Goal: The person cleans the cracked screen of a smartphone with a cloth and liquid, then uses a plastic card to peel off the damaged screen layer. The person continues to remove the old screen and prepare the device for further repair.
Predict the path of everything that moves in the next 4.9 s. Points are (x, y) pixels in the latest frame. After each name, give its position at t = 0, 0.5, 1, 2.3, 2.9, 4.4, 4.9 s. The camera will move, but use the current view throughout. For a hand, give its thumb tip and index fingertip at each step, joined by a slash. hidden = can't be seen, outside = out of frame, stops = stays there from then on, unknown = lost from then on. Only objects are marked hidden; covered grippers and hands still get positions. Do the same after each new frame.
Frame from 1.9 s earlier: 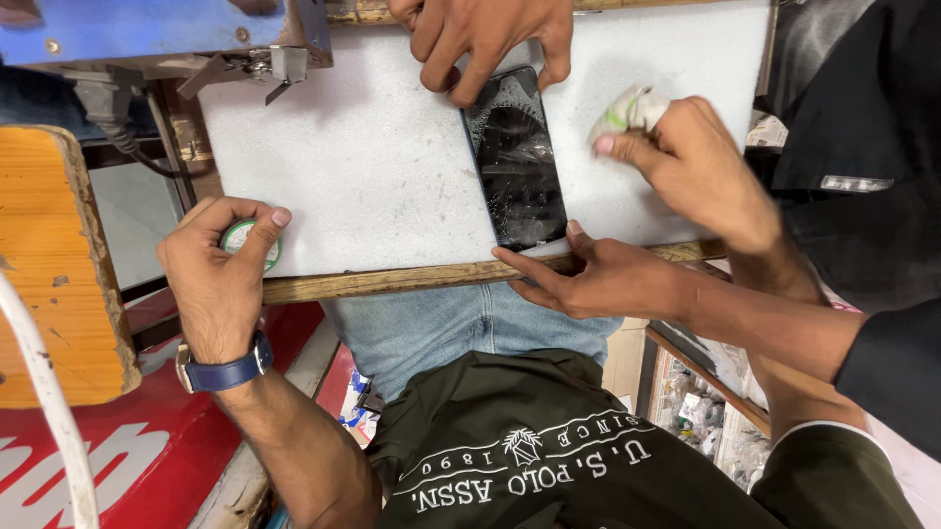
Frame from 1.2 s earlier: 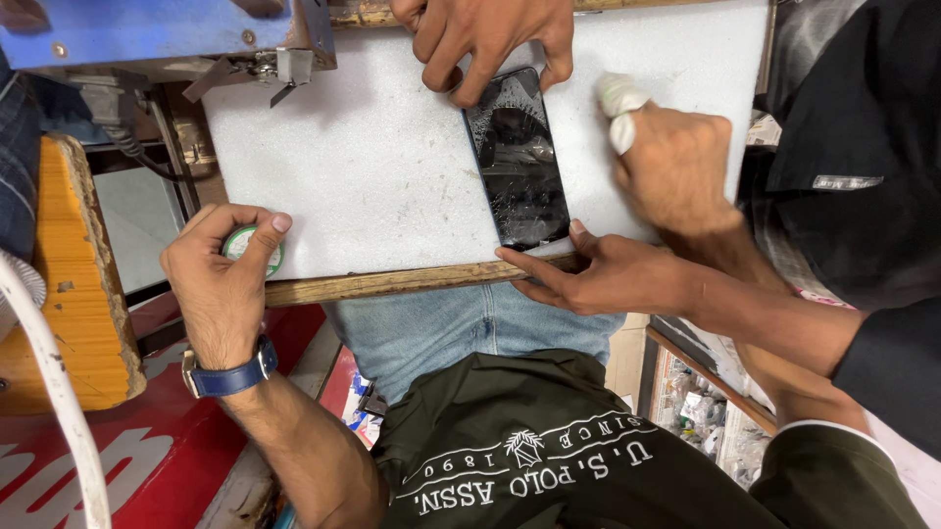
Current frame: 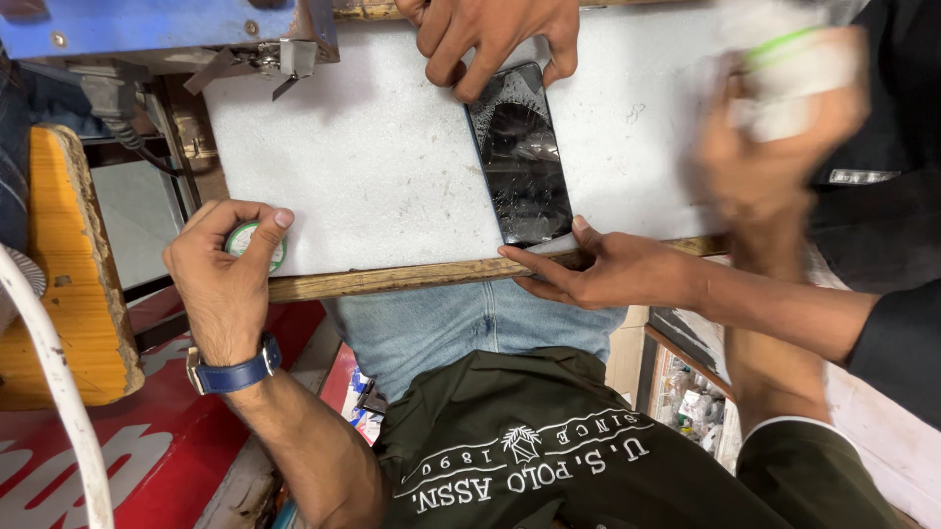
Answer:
small green and white wire spool: (256, 247) (268, 235) (295, 228) (309, 217) stops
white cloth with green band: (787, 71) outside (720, 137) (623, 92) (587, 69) (565, 115) (581, 118)
left hand: (290, 205)/(270, 206) (297, 192)/(279, 203) (321, 191)/(305, 200) (334, 184)/(320, 187) stops
right hand: (568, 219)/(536, 230) (567, 214)/(528, 238) (563, 216)/(534, 228) (565, 221)/(557, 221) (565, 218)/(521, 248) (568, 221)/(536, 240) (566, 221)/(532, 232)

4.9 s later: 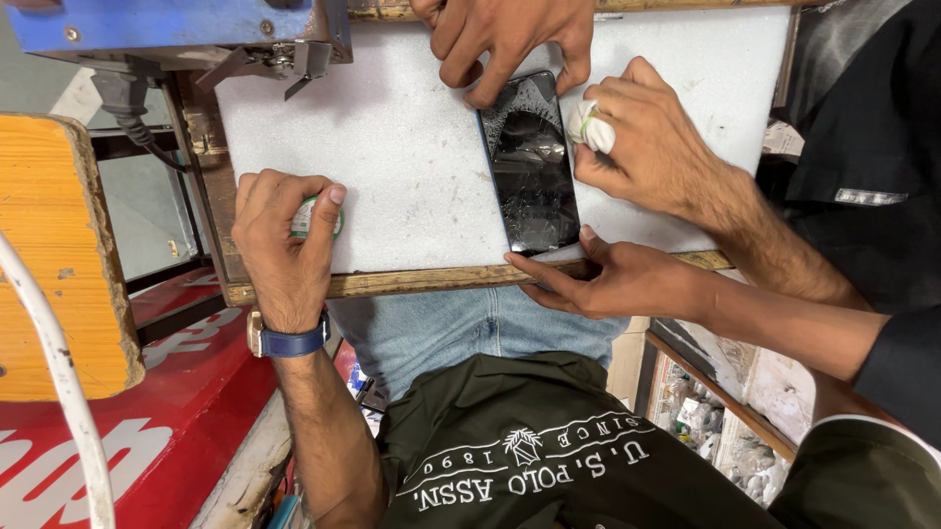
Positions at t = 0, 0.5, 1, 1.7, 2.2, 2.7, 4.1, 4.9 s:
white cloth with green band: (591, 126) (607, 136) (626, 116) (568, 126) (596, 115) (564, 130) (609, 102) (754, 120)
left hand: (347, 185)/(332, 191) (361, 199)/(337, 196) (357, 183)/(335, 181) (353, 181)/(333, 178) (353, 184)/(334, 185) (354, 185)/(334, 183) (354, 192)/(329, 176) (363, 185)/(354, 174)
right hand: (572, 228)/(538, 238) (578, 232)/(567, 223) (577, 233)/(562, 227) (576, 231)/(537, 252) (572, 234)/(545, 235) (577, 232)/(541, 251) (579, 235)/(558, 232) (582, 231)/(555, 237)

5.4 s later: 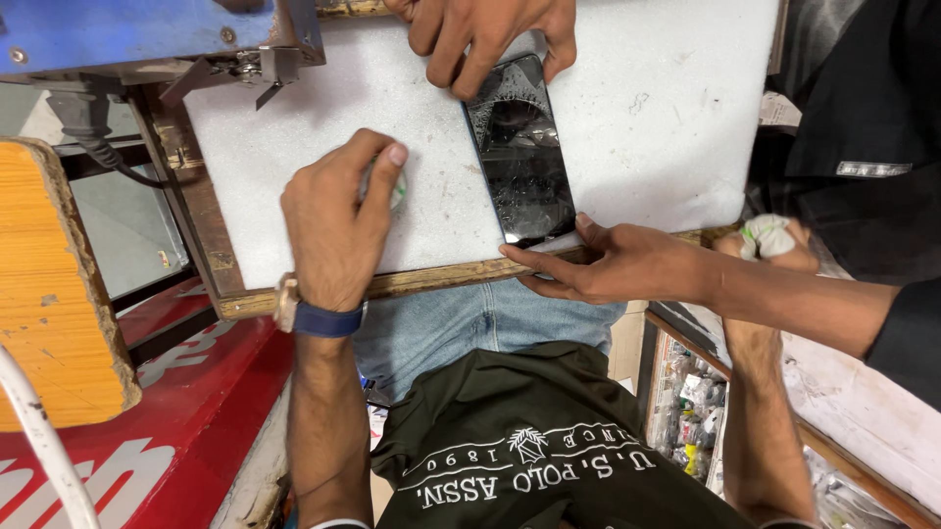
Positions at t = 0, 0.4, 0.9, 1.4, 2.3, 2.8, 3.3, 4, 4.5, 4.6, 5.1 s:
small green and white wire spool: (384, 188) (402, 169) (395, 166) (390, 165) (386, 162) (355, 158) (358, 153) (351, 148) (375, 143) (363, 144) (282, 181)
white cloth with green band: (766, 237) (775, 182) (788, 107) (727, 158) (691, 106) (769, 196) (791, 154) (772, 235) (744, 253) (746, 242) (720, 166)
left hand: (398, 143)/(396, 155) (413, 118)/(405, 141) (410, 123)/(400, 143) (412, 125)/(399, 142) (414, 131)/(402, 142) (383, 114)/(380, 128) (385, 115)/(379, 130) (375, 108)/(372, 114) (394, 110)/(380, 119) (384, 109)/(376, 118) (297, 155)/(285, 148)
right hand: (580, 226)/(541, 242) (582, 229)/(544, 252) (572, 224)/(534, 250) (577, 226)/(539, 262) (578, 215)/(534, 264) (574, 219)/(536, 236) (570, 216)/(519, 273) (574, 224)/(541, 236) (577, 236)/(539, 248) (577, 232)/(549, 238) (575, 224)/(538, 243)

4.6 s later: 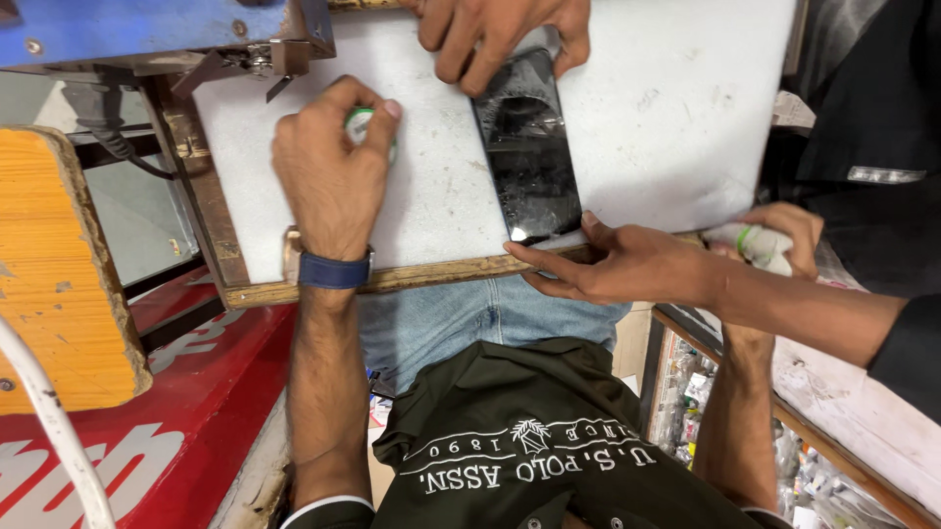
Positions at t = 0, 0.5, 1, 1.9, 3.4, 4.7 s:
small green and white wire spool: (370, 135) (290, 170) (204, 222) (268, 186) (440, 133) (315, 222)
white cloth with green band: (753, 244) (729, 167) (643, 105) (672, 172) hidden (716, 191)
left hand: (393, 101)/(384, 110) (306, 145)/(294, 138) (223, 196)/(211, 188) (288, 152)/(271, 155) (465, 109)/(446, 117) (336, 191)/(322, 192)
right hand: (582, 229)/(554, 235) (580, 221)/(543, 239) (573, 221)/(538, 233) (576, 223)/(546, 239) (577, 224)/(535, 259) (568, 230)/(556, 225)

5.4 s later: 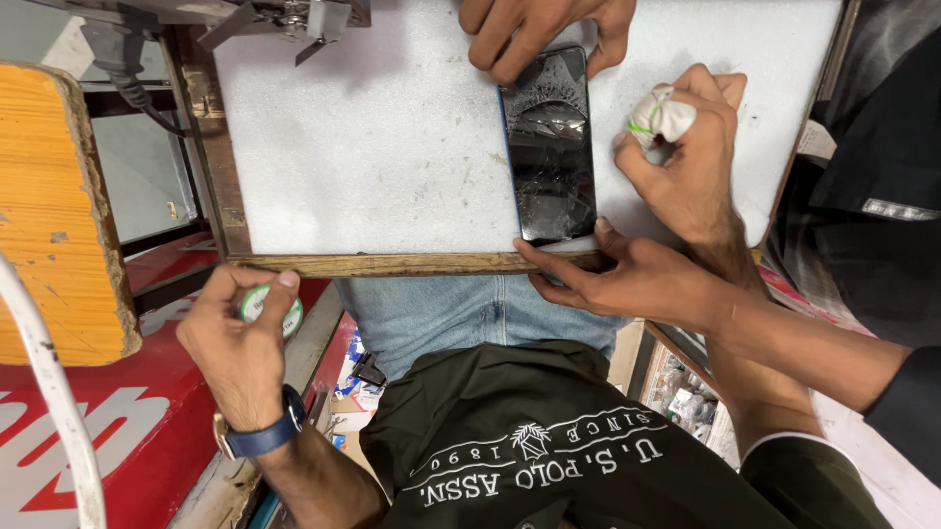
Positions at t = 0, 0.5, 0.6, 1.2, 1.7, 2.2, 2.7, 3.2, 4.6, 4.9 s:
small green and white wire spool: (271, 310) (268, 317) (263, 308) (271, 266) (337, 189) (414, 139) (474, 127) (475, 123) (361, 234) (349, 292)
white cloth with green band: (659, 116) (640, 102) (642, 105) (677, 148) (717, 221) (742, 281) hidden hidden (820, 195) (769, 165)
left hand: (286, 275)/(275, 278) (284, 279)/(266, 286) (279, 271)/(259, 283) (290, 229)/(273, 241) (363, 159)/(345, 162) (444, 121)/(420, 126) (509, 112)/(479, 116) (510, 110)/(486, 118) (374, 195)/(371, 218) (358, 255)/(358, 276)
right hand: (589, 228)/(540, 260) (592, 230)/(550, 250) (591, 227)/(549, 246) (593, 228)/(561, 240) (587, 232)/(569, 227) (596, 222)/(561, 235) (596, 223)/(555, 239) (591, 221)/(546, 241) (596, 224)/(589, 213) (595, 233)/(573, 228)

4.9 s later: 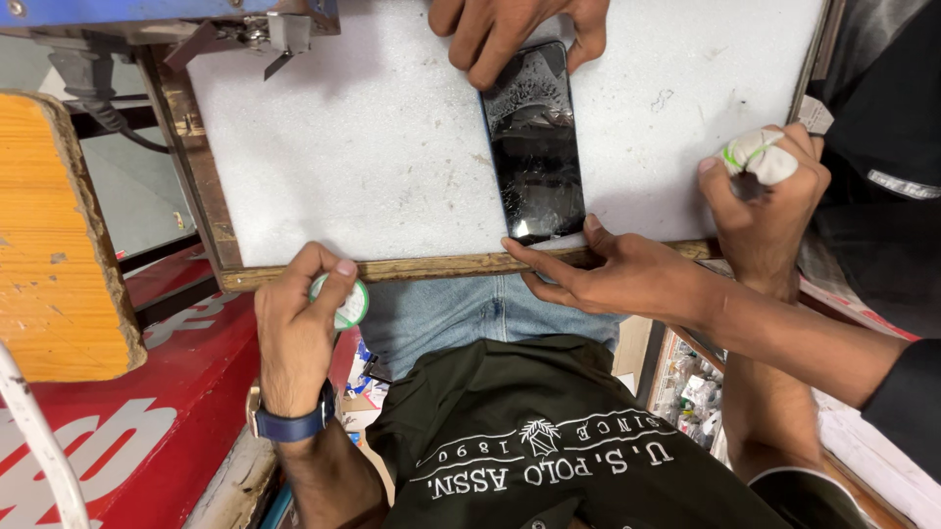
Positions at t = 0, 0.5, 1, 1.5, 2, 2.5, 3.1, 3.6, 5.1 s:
small green and white wire spool: (340, 300) (337, 351) (365, 402) (363, 416) (308, 386) (288, 352) (344, 387) (401, 444) hidden
white cloth with green band: (757, 156) (734, 120) (679, 101) (643, 107) (641, 117) (801, 262) hidden hidden hidden
left hand: (347, 263)/(349, 283) (346, 318)/(352, 334) (368, 371)/(378, 380) (365, 386)/(374, 392) (304, 354)/(310, 365) (286, 318)/(290, 327) (345, 356)/(352, 366) (398, 410)/(405, 418) (509, 468)/(526, 441)
right hand: (584, 230)/(563, 226) (586, 229)/(571, 223) (580, 223)/(564, 222) (580, 229)/(572, 226) (586, 231)/(564, 224) (575, 221)/(573, 210) (593, 220)/(559, 226) (585, 219)/(547, 239) (590, 228)/(545, 243)

